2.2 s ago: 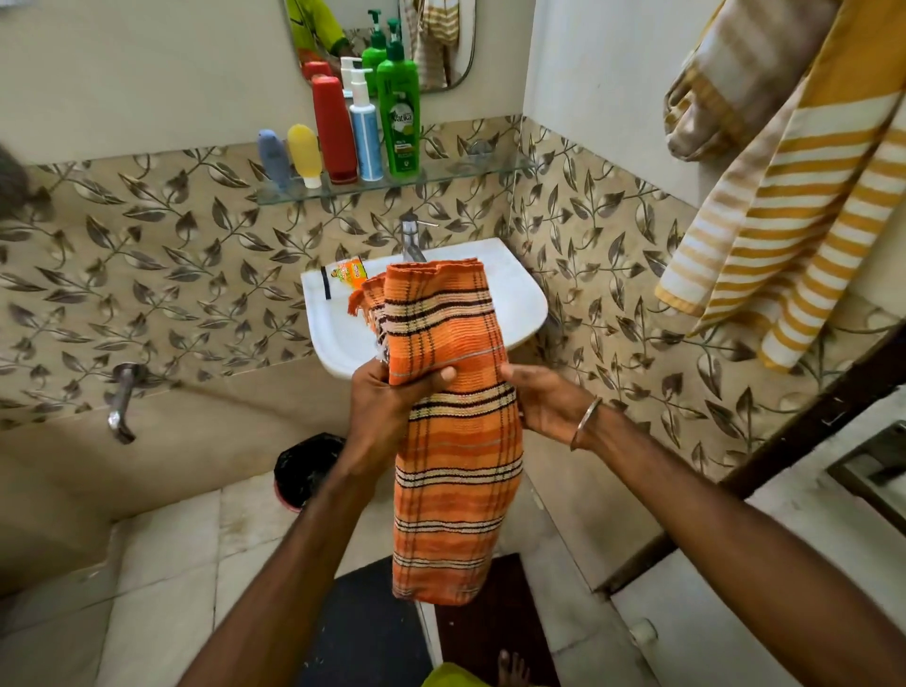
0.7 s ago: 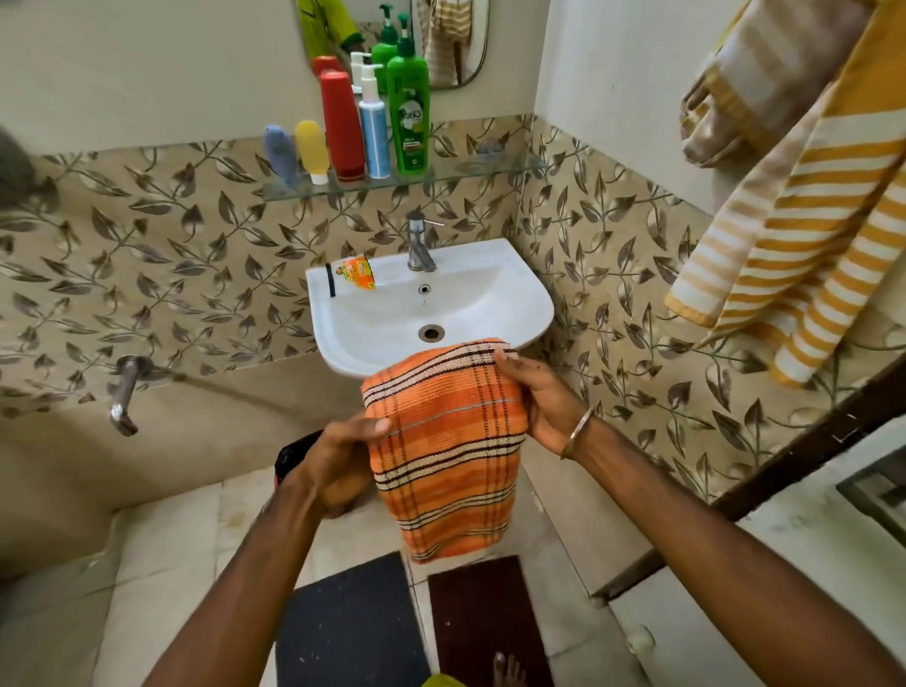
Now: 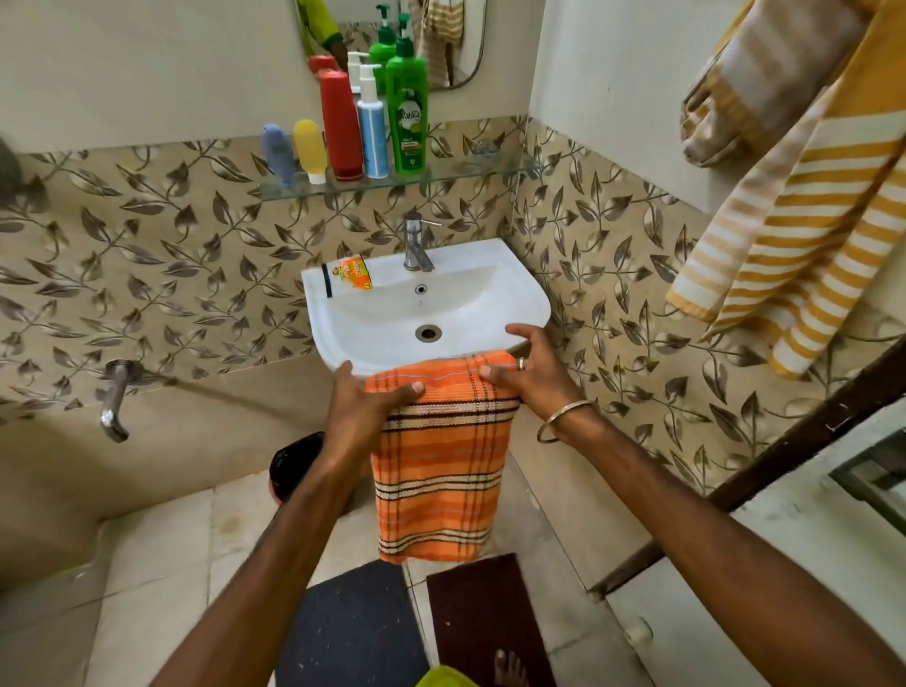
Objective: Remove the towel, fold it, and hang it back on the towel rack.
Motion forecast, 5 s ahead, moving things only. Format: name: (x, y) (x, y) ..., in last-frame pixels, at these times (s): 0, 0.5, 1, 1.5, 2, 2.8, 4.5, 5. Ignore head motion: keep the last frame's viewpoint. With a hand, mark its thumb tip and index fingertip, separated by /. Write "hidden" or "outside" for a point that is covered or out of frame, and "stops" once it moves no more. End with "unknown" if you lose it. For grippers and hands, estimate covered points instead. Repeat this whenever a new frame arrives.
orange plaid towel: (442, 453) (427, 442) (430, 413) (407, 358) (375, 366) (429, 323) outside outside
left hand: (424, 386)/(389, 359) (398, 392)/(383, 357) (431, 339)/(415, 349) (383, 283)/(373, 289) (322, 294)/(317, 296) (389, 254)/(397, 207) outside outside
right hand: (480, 374)/(502, 334) (463, 378)/(457, 349) (443, 360)/(470, 310) (453, 446)/(453, 458) (486, 416)/(482, 412) (450, 244)/(450, 222) outside outside

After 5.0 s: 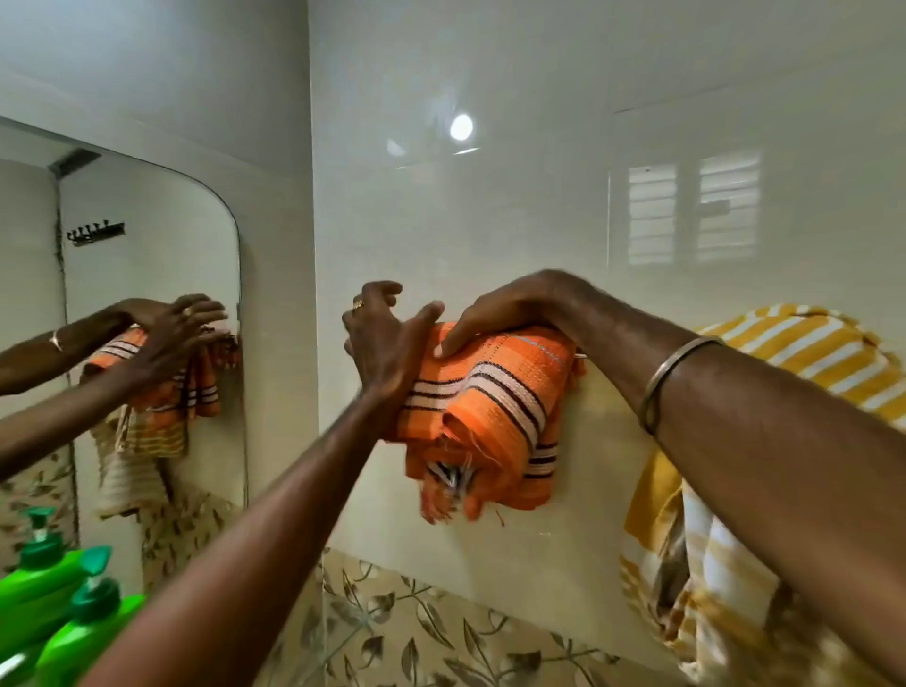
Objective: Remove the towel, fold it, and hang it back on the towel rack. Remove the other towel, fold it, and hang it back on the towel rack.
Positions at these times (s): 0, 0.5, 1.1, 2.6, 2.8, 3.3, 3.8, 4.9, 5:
orange plaid towel: (478, 414) (481, 406) (478, 403) (677, 438) (677, 438) (677, 438) (677, 438) hidden hidden
yellow and white striped towel: (736, 552) (736, 552) (736, 552) (844, 550) (878, 571) outside outside hidden hidden
left hand: (445, 303)/(399, 287) (440, 360)/(445, 373) (445, 390)/(442, 399) (722, 396)/(716, 348) (842, 445)/(868, 372) outside unknown
right hand: (446, 376)/(475, 355) (442, 335)/(472, 324) (537, 347)/(593, 361) (850, 500)/(891, 406) outside/(901, 441) outside unknown

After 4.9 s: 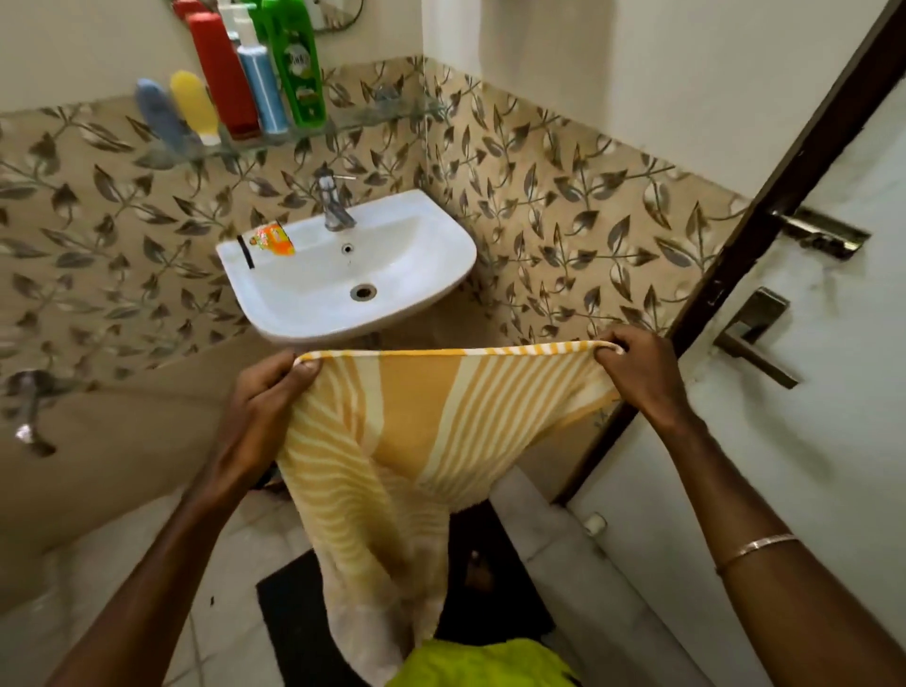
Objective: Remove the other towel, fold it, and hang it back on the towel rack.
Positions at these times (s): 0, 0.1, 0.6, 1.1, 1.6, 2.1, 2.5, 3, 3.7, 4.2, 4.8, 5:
yellow and white striped towel: (411, 453) (396, 472) (393, 492) (419, 535) (434, 516) (413, 541) (413, 535) (424, 526) (411, 534) (427, 522) (411, 529) (409, 523)
left hand: (315, 362)/(307, 390) (293, 398)/(283, 432) (332, 494)/(318, 462) (408, 477)/(409, 478) (399, 491)/(399, 502) (412, 472)/(411, 477) (395, 487)/(392, 498) (392, 481)/(393, 488) (396, 485)/(394, 491) (403, 476)/(401, 483) (396, 471)/(392, 486) (387, 473)/(385, 487)
right hand: (598, 352)/(592, 353) (585, 357)/(577, 352) (449, 380)/(443, 388) (403, 454)/(407, 463) (457, 396)/(453, 405) (407, 482)/(397, 474) (425, 443)/(431, 445) (446, 435)/(437, 429) (425, 451)/(425, 452) (447, 444)/(415, 418) (416, 452)/(413, 455) (430, 428)/(430, 431)

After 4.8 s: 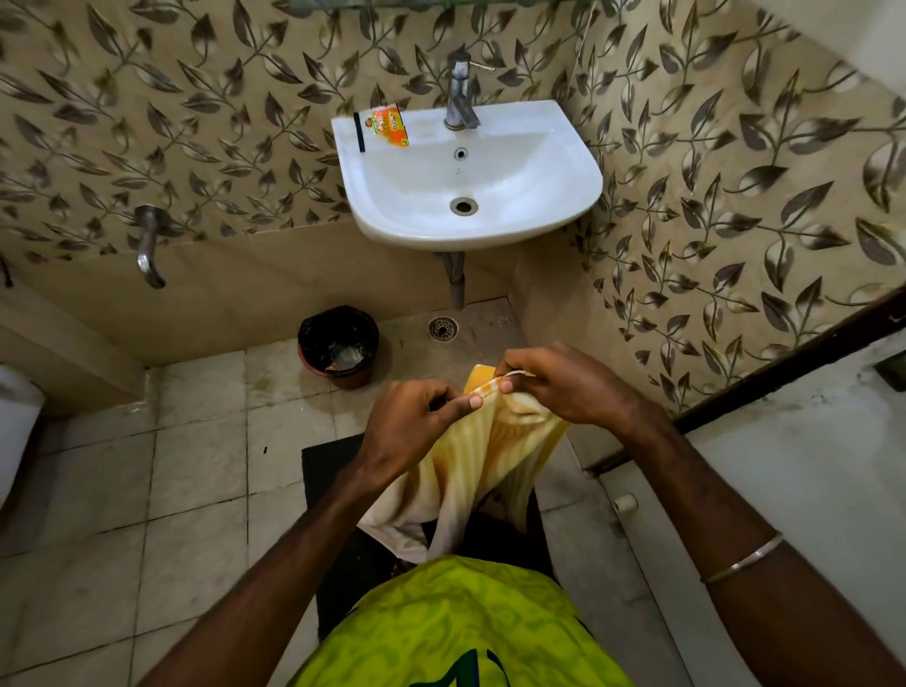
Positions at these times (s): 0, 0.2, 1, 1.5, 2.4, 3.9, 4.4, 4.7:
left hand: (480, 396)/(467, 408) (471, 395)/(460, 407) (484, 393)/(468, 406) (466, 395)/(453, 412) (477, 402)/(469, 407) (464, 407)/(451, 424) (492, 408)/(482, 416) (476, 420)/(464, 424)
right hand: (501, 383)/(496, 385) (521, 363)/(520, 366) (485, 388)/(473, 392) (541, 346)/(532, 349) (495, 385)/(488, 391) (531, 362)/(526, 367) (482, 413)/(458, 399) (498, 396)/(488, 399)

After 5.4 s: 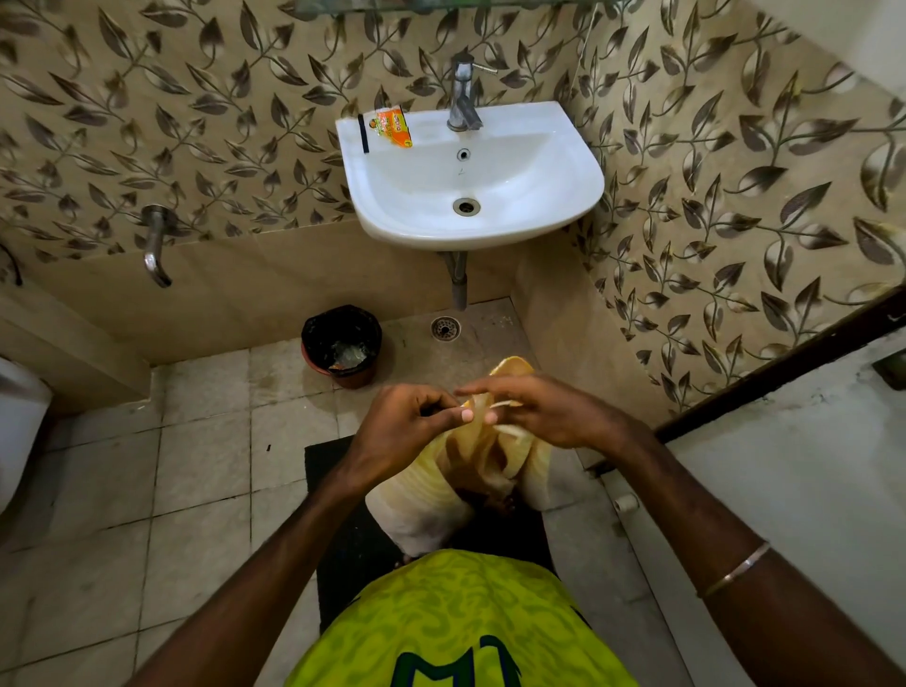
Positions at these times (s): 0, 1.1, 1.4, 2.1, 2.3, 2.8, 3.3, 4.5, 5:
left hand: (471, 414)/(468, 418) (467, 413)/(464, 415) (458, 412)/(452, 415) (462, 414)/(454, 413) (458, 415)/(451, 413) (450, 414)/(445, 414) (466, 414)/(458, 414) (448, 415)/(445, 415) (443, 409)/(439, 411)
right hand: (487, 418)/(458, 395) (468, 422)/(437, 399) (472, 404)/(465, 404) (461, 416)/(438, 404) (463, 406)/(457, 409) (505, 373)/(501, 377) (460, 411)/(454, 414) (470, 398)/(463, 406) (479, 396)/(452, 381)

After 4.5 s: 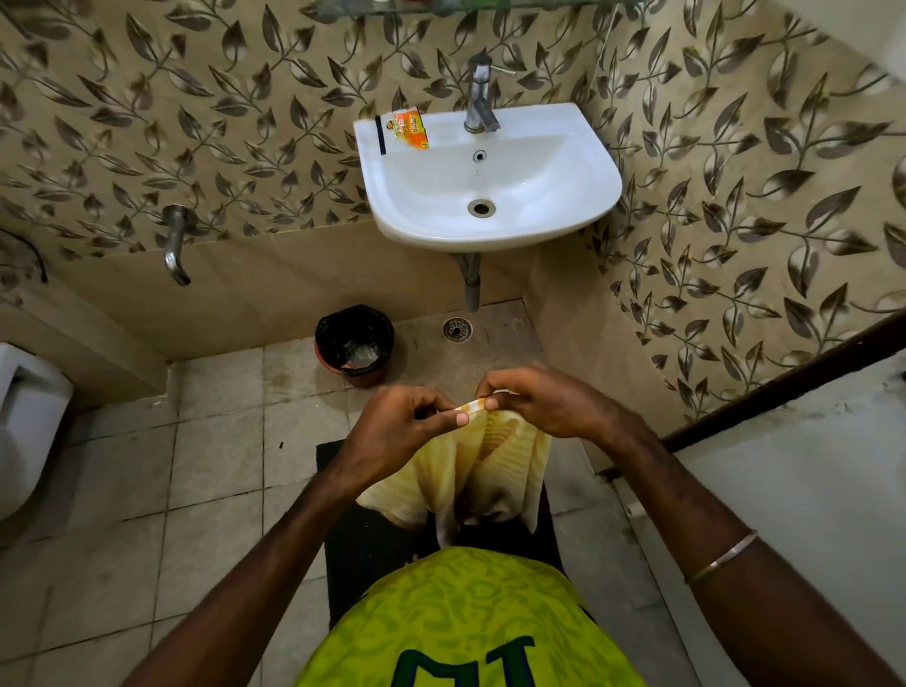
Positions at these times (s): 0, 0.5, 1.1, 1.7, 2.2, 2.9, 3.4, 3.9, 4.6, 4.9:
yellow and white striped towel: (467, 467) (466, 464) (464, 459) (472, 449) (453, 433) (448, 455) (459, 456) (455, 448) (442, 448) (454, 463)
left hand: (466, 418)/(462, 418) (461, 411)/(457, 413) (447, 413)/(445, 411) (425, 386)/(423, 384) (439, 365)/(447, 352) (453, 381)/(455, 358) (440, 377)/(443, 364) (436, 367)/(446, 357) (428, 325)/(426, 334) (464, 393)/(460, 369)
right hand: (487, 401)/(480, 409) (496, 399)/(469, 383) (481, 394)/(475, 397) (515, 360)/(507, 366) (487, 383)/(484, 379) (447, 377)/(462, 375) (462, 392)/(454, 381) (456, 397)/(448, 387) (459, 389)/(453, 394) (467, 386)/(461, 389)

